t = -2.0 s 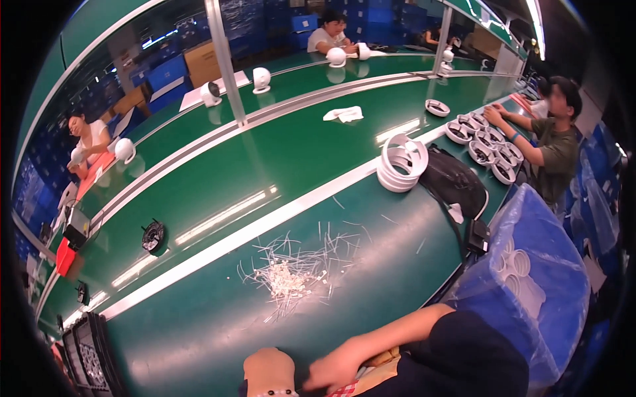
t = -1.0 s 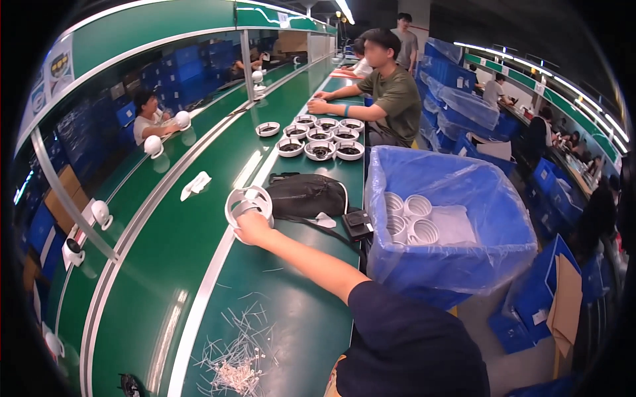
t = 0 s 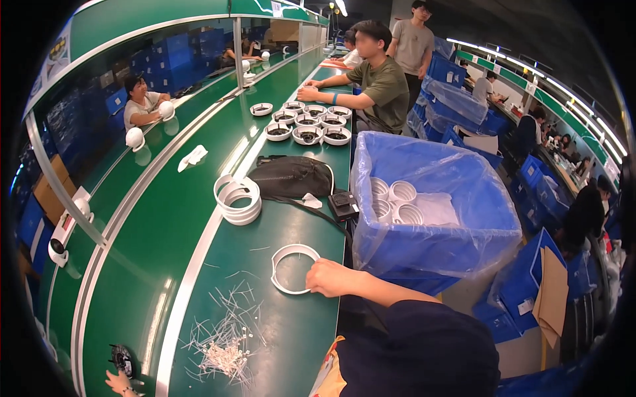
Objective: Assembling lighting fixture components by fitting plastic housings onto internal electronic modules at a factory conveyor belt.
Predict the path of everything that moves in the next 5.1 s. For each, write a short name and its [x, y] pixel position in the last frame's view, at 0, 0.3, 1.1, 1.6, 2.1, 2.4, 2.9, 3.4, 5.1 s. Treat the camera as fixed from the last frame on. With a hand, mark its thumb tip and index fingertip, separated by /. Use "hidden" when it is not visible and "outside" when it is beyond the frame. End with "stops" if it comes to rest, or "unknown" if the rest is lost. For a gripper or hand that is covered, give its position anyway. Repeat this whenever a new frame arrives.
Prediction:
white plastic housing ring: [295, 269] [287, 275] [224, 279] [192, 295] [170, 317] [169, 335] [173, 336] [178, 323] [139, 325]
black round electronic module: [121, 360] [121, 355] [112, 329] [130, 325] [177, 325] [178, 344] [179, 338] [181, 317] [139, 327]
white plastic housing ring: [237, 193] [237, 193] [237, 193] [237, 193] [237, 193] [237, 193] [237, 193] [237, 193] [222, 204]
left hand: [116, 374]/[103, 371] [118, 363]/[106, 361] [115, 342]/[110, 336] [146, 351]/[125, 334] [154, 354]/[165, 313] [143, 362]/[149, 335] [147, 361]/[150, 330] [145, 361]/[152, 328] [127, 334]/[133, 322]
right hand: [311, 292]/[307, 287] [299, 298]/[273, 256] [242, 310]/[225, 241] [202, 328]/[193, 261] [193, 349]/[167, 277] [191, 370]/[150, 303] [191, 372]/[149, 304] [195, 371]/[149, 317] [218, 229]/[214, 200]

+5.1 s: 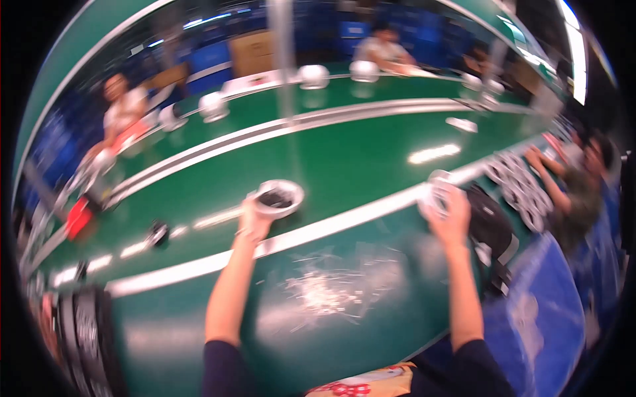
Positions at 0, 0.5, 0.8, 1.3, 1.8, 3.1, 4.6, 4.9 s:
white plastic housing ring: [278, 198] [304, 183] stops
black round electronic module: [276, 198] [304, 184] stops
white plastic housing ring: [440, 194] [441, 234] [440, 258] [436, 299] [427, 304] [378, 261] [369, 277] [343, 258]
black round electronic module: [158, 234] [158, 234] [167, 230] [185, 213] [204, 213] [356, 260] [379, 278] [346, 260]
left hand: [269, 195]/[283, 193] [215, 208]/[208, 203] [172, 219]/[166, 214] [193, 211]/[186, 209] [191, 215]/[176, 210] [351, 271]/[332, 238] [295, 260]/[329, 248] [292, 235]/[320, 235]

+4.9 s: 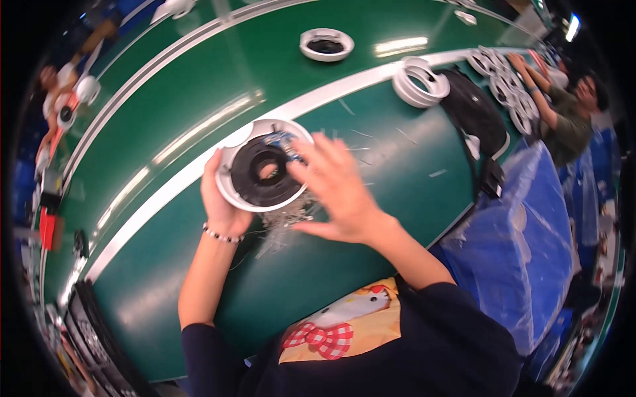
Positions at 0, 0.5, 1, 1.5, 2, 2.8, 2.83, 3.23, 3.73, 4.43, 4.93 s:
white plastic housing ring: [265, 166] [167, 131] [229, 71] stops
black round electronic module: [266, 170] [166, 132] [229, 71] stops
left hand: [210, 152]/[245, 141] [158, 126]/[172, 122] [156, 184]/[143, 173] [182, 194]/[179, 185] [186, 196]/[182, 186] [187, 197]/[183, 187] [188, 196]/[183, 187] [186, 198]/[182, 188] [185, 198]/[181, 188] [183, 205]/[176, 199] [193, 185]/[187, 178]
right hand: [300, 223]/[291, 163] [418, 109]/[427, 87] [405, 97]/[408, 83] [408, 107]/[416, 91] [408, 111]/[416, 94] [405, 113]/[417, 94] [406, 113]/[417, 94] [405, 112]/[419, 92] [400, 109]/[416, 92] [389, 96]/[405, 76] [392, 98]/[410, 81]

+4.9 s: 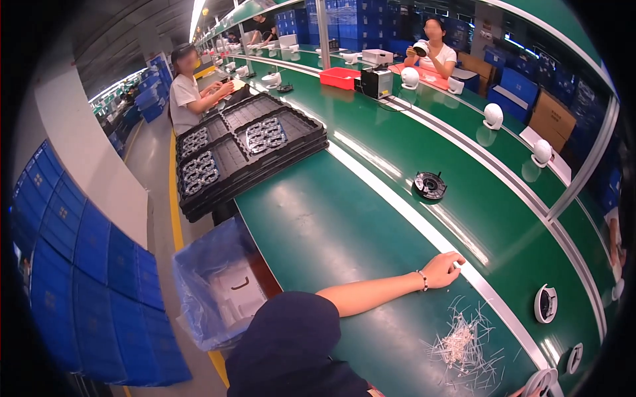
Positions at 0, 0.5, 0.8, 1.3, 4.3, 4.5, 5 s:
black round electronic module: [429, 186] [429, 186] [429, 186] [429, 186] [429, 186] [429, 186] [507, 260]
left hand: [457, 269]/[461, 262] [459, 269]/[462, 262] [462, 270]/[464, 263] [396, 173]/[394, 167] [423, 377]/[378, 388] [509, 238]/[522, 217] [495, 255]/[491, 233]
right hand: [529, 381]/[542, 384] [527, 382]/[540, 384] [525, 390]/[539, 391] [523, 394]/[536, 393] unknown

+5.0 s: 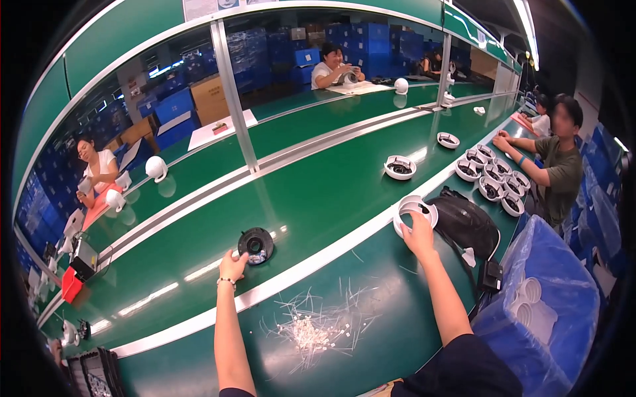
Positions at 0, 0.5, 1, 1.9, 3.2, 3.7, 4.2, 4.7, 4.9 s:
white plastic housing ring: [416, 213] [418, 214] [407, 297] [382, 262] [291, 276] [296, 278] [303, 275] [278, 283] [283, 285]
black round electronic module: [255, 245] [259, 244] [251, 239] [262, 264] [275, 283] [283, 282] [275, 293] [252, 300] [261, 302]
left hand: [247, 255]/[229, 249] [248, 249]/[245, 244] [248, 252]/[238, 241] [296, 273]/[268, 248] [251, 271]/[282, 254] [258, 269]/[297, 255] [280, 275]/[302, 261] [234, 269]/[262, 251] [237, 271]/[266, 255]
right hand: [402, 224]/[411, 212] [415, 218]/[417, 219] [415, 319]/[424, 313] [368, 285]/[399, 229] [286, 313]/[318, 242] [287, 311]/[314, 239] [288, 303]/[317, 243] [306, 303]/[285, 273] [315, 299]/[295, 277]

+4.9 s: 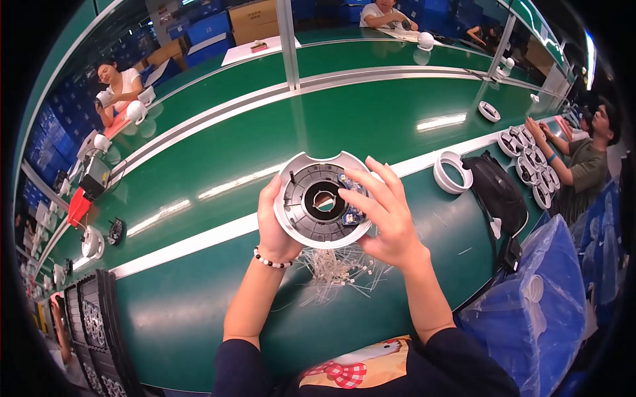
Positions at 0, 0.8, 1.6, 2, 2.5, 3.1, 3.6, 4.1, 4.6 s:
white plastic housing ring: [324, 199] [347, 217] [362, 220] [357, 225] [353, 224] [400, 254] [380, 247] [287, 164] [293, 157]
black round electronic module: [323, 200] [346, 212] [376, 214] [364, 220] [351, 220] [390, 243] [374, 231] [287, 164] [293, 157]
left hand: [272, 176]/[310, 163] [320, 188]/[335, 178] [355, 236]/[349, 195] [353, 232]/[346, 202] [356, 221]/[348, 197] [381, 293]/[377, 266] [349, 264]/[354, 244] [262, 154]/[271, 155] [252, 147]/[244, 144]
right hand: [353, 224]/[343, 191] [373, 174]/[368, 189] [403, 188]/[387, 192] [390, 197]/[378, 197] [375, 201]/[366, 193] [462, 199]/[404, 221] [414, 188]/[386, 212] [436, 185]/[451, 175] [449, 176]/[455, 176]

